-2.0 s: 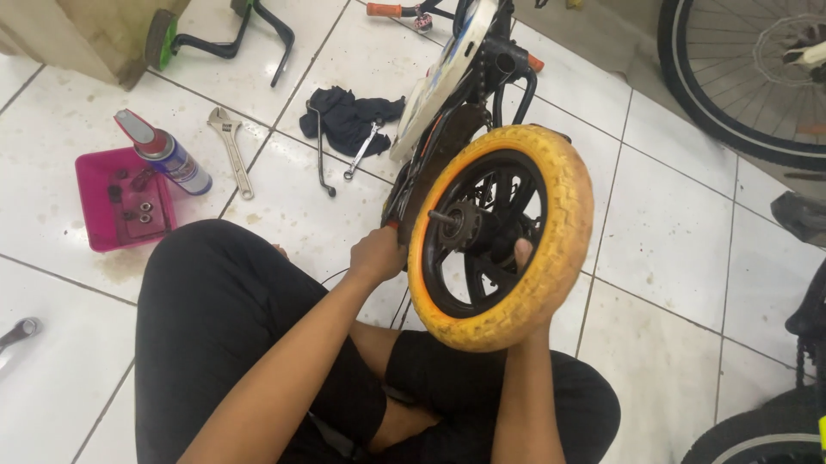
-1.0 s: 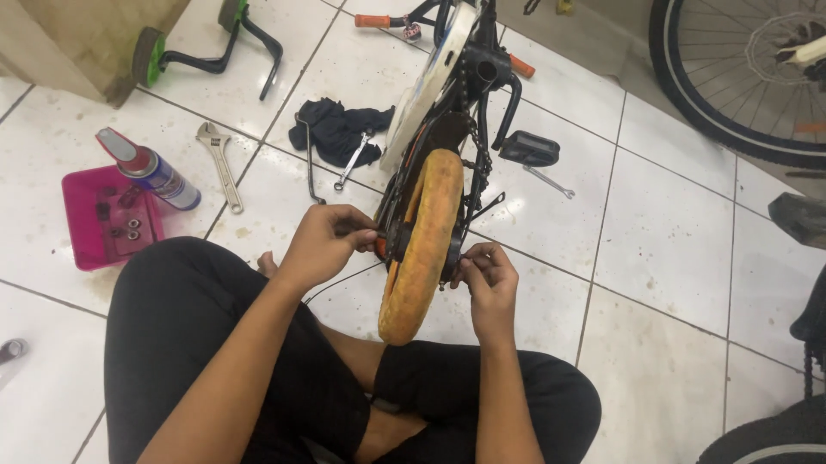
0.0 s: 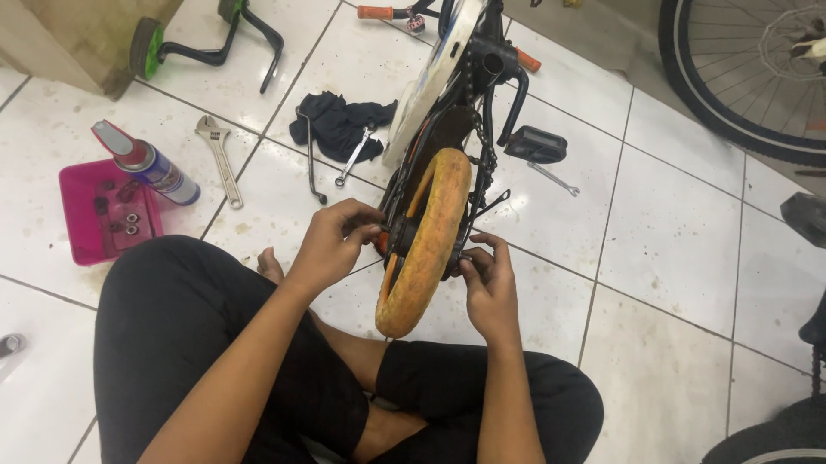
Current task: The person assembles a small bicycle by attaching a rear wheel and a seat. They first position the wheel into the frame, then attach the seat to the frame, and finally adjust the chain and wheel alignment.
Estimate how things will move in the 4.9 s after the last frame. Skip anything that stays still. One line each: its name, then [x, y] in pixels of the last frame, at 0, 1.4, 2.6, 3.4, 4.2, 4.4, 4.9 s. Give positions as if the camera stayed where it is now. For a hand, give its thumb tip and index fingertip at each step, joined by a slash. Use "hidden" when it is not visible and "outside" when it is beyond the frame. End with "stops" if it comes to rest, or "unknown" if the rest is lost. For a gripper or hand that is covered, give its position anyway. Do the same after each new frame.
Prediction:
bicycle chain: [483, 139] [483, 139] [480, 148] [482, 157] [426, 150] [407, 157] [393, 169]
right hand: [463, 263]/[469, 240] [468, 267]/[468, 207] [475, 166]/[490, 149] [488, 201]/[482, 186] [389, 191]/[406, 192] [363, 233]/[389, 233] [397, 243]/[486, 206]

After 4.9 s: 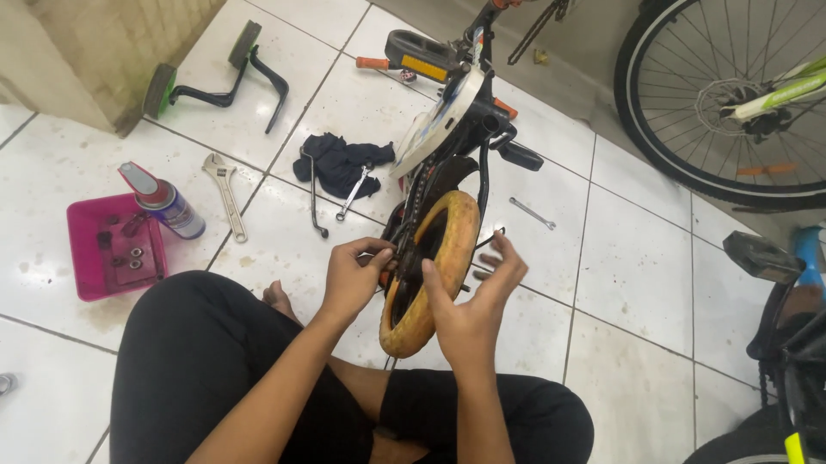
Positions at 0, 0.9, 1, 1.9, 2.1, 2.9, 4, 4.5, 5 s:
small wheel with yellow tire: [430, 273] [439, 272] [441, 271] [445, 269] [440, 269] [438, 247] [441, 243] [488, 252] [469, 238]
bicycle chain: [418, 200] [431, 198] [431, 195] [433, 194] [431, 193] [430, 171] stops
left hand: [387, 255]/[392, 249] [423, 240]/[414, 238] [421, 246]/[412, 237] [425, 242]/[416, 236] [424, 241]/[416, 236] [424, 215]/[417, 213] [413, 216]/[417, 208] [404, 216]/[415, 207] [402, 234]/[414, 205]
right hand: [422, 263]/[497, 232] [422, 301]/[451, 260] [423, 302]/[452, 258] [424, 280]/[457, 241] [479, 240]/[479, 237] [463, 213]/[469, 213] [403, 281]/[430, 248] [489, 298]/[502, 260] [457, 274]/[468, 251]

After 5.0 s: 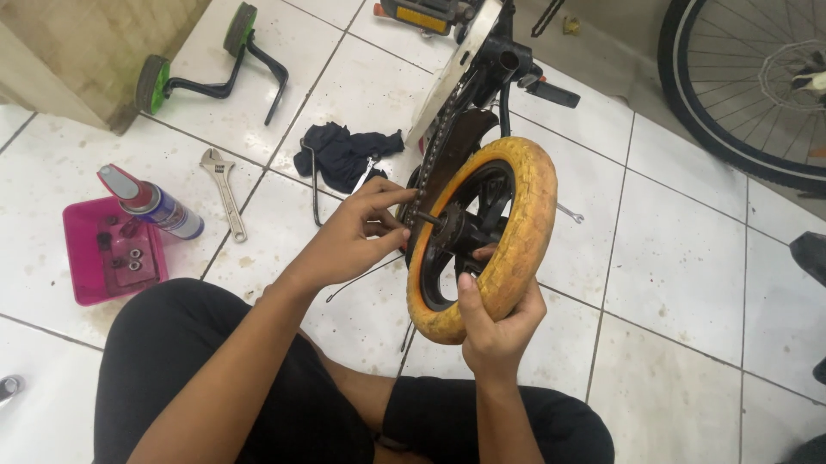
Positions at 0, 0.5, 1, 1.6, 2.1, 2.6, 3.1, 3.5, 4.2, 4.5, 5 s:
small wheel with yellow tire: [481, 240] [472, 234] [472, 226] [475, 222] [474, 225] [480, 227] [474, 234] [459, 235] [451, 228] stops
bicycle chain: [431, 155] [447, 159] [455, 157] [450, 159] [454, 161] [460, 161] [459, 162] [444, 171] [441, 161] stops
left hand: [404, 234]/[419, 199] [426, 251]/[438, 207] [429, 245]/[443, 207] [433, 239]/[402, 207] [416, 247]/[412, 229] [424, 261]/[422, 241] [420, 257]/[412, 226] [402, 224]/[406, 220] [395, 212]/[402, 210] [400, 208]/[407, 203] [402, 208]/[405, 205]
right hand: [466, 283]/[480, 255] [448, 277]/[471, 250] [445, 270]/[467, 243] [449, 270]/[474, 237] [452, 273]/[475, 241] [462, 272]/[482, 243] [450, 283]/[471, 254] [428, 282]/[448, 261] [424, 266]/[442, 245] [413, 261]/[437, 236] [417, 263]/[442, 229]

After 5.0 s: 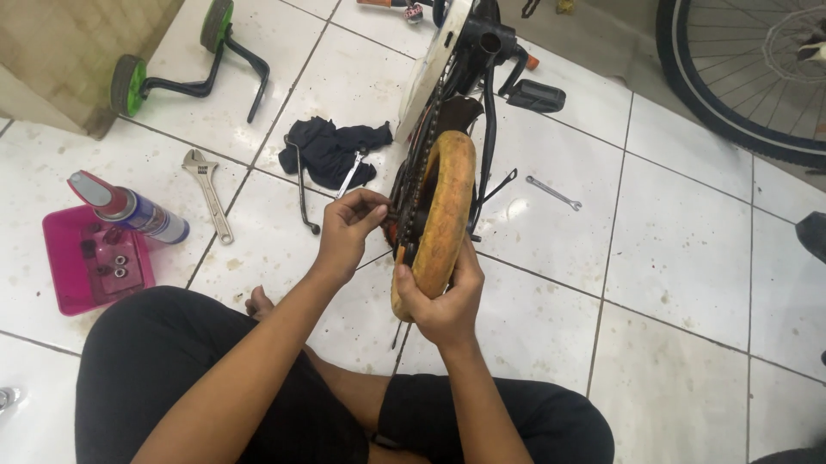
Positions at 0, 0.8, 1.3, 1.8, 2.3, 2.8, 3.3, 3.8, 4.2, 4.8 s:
right hand: [398, 267]/[423, 230] [399, 273]/[424, 244] [400, 270]/[425, 237] [404, 266]/[430, 213] [477, 242]/[486, 226] [474, 228]/[474, 221] [471, 234]/[473, 229] [468, 247]/[468, 240] stops

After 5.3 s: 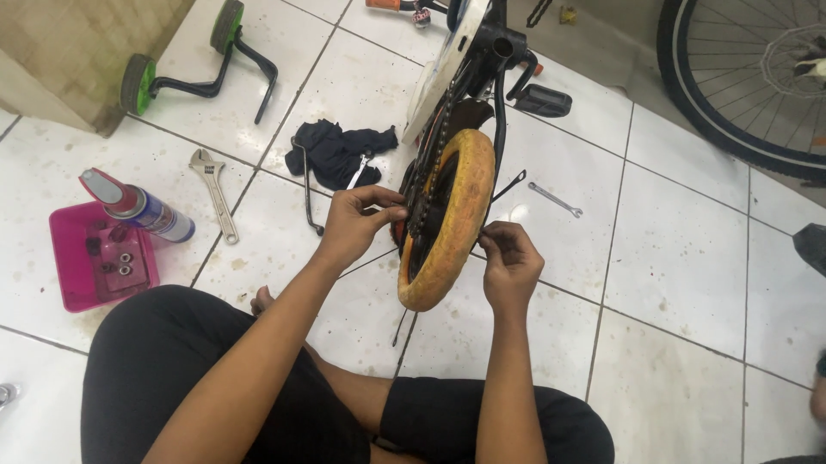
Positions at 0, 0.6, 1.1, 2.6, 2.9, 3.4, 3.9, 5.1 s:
small wheel with yellow tire: [447, 219] [448, 221] [448, 218] [437, 215] [438, 214] [442, 215] [444, 223] [432, 239]
left hand: [408, 213]/[404, 199] [408, 206]/[410, 181] [408, 194]/[420, 172] [394, 194]/[413, 187] [396, 196]/[413, 189] [397, 193]/[414, 188] [412, 206]/[395, 188] [386, 230]/[385, 216]
right hand: [483, 238]/[485, 234] [482, 238]/[494, 206] [482, 238]/[491, 204] [476, 230]/[484, 213] [475, 231]/[483, 214] [478, 231]/[484, 214] [476, 243]/[484, 224] [491, 232]/[494, 223]

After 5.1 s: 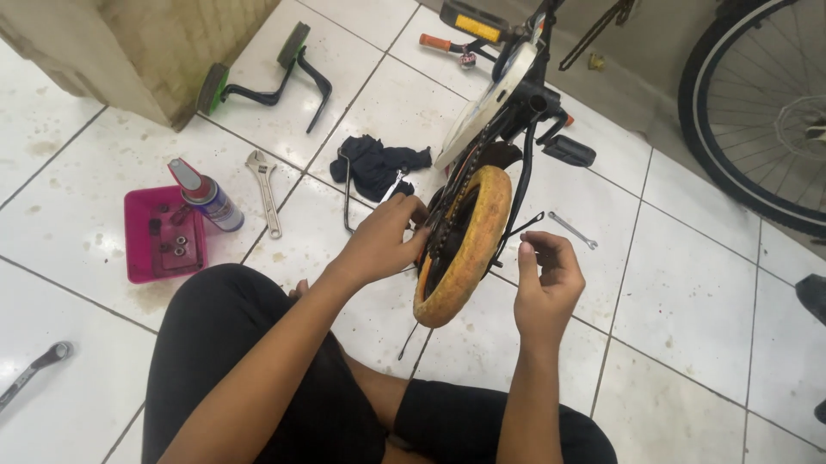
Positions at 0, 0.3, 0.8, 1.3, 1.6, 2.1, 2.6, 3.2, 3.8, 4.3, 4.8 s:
small black children's bicycle: [506, 116] [506, 116] [506, 116] [506, 116] [506, 116] [506, 116] [506, 116] [506, 116] [506, 116] [495, 108] [489, 106]
left hand: [426, 232]/[425, 220] [361, 238]/[367, 216] [83, 275]/[90, 255] outside outside outside outside [306, 251]/[317, 229] [480, 204]/[458, 151] [442, 191]/[449, 188] [434, 191]/[436, 196]
right hand: [523, 243]/[526, 235] [467, 245]/[467, 237] [203, 251]/[191, 245] outside outside outside outside [334, 225]/[334, 199] [513, 206]/[532, 189] [470, 221]/[522, 191] [474, 222]/[513, 192]

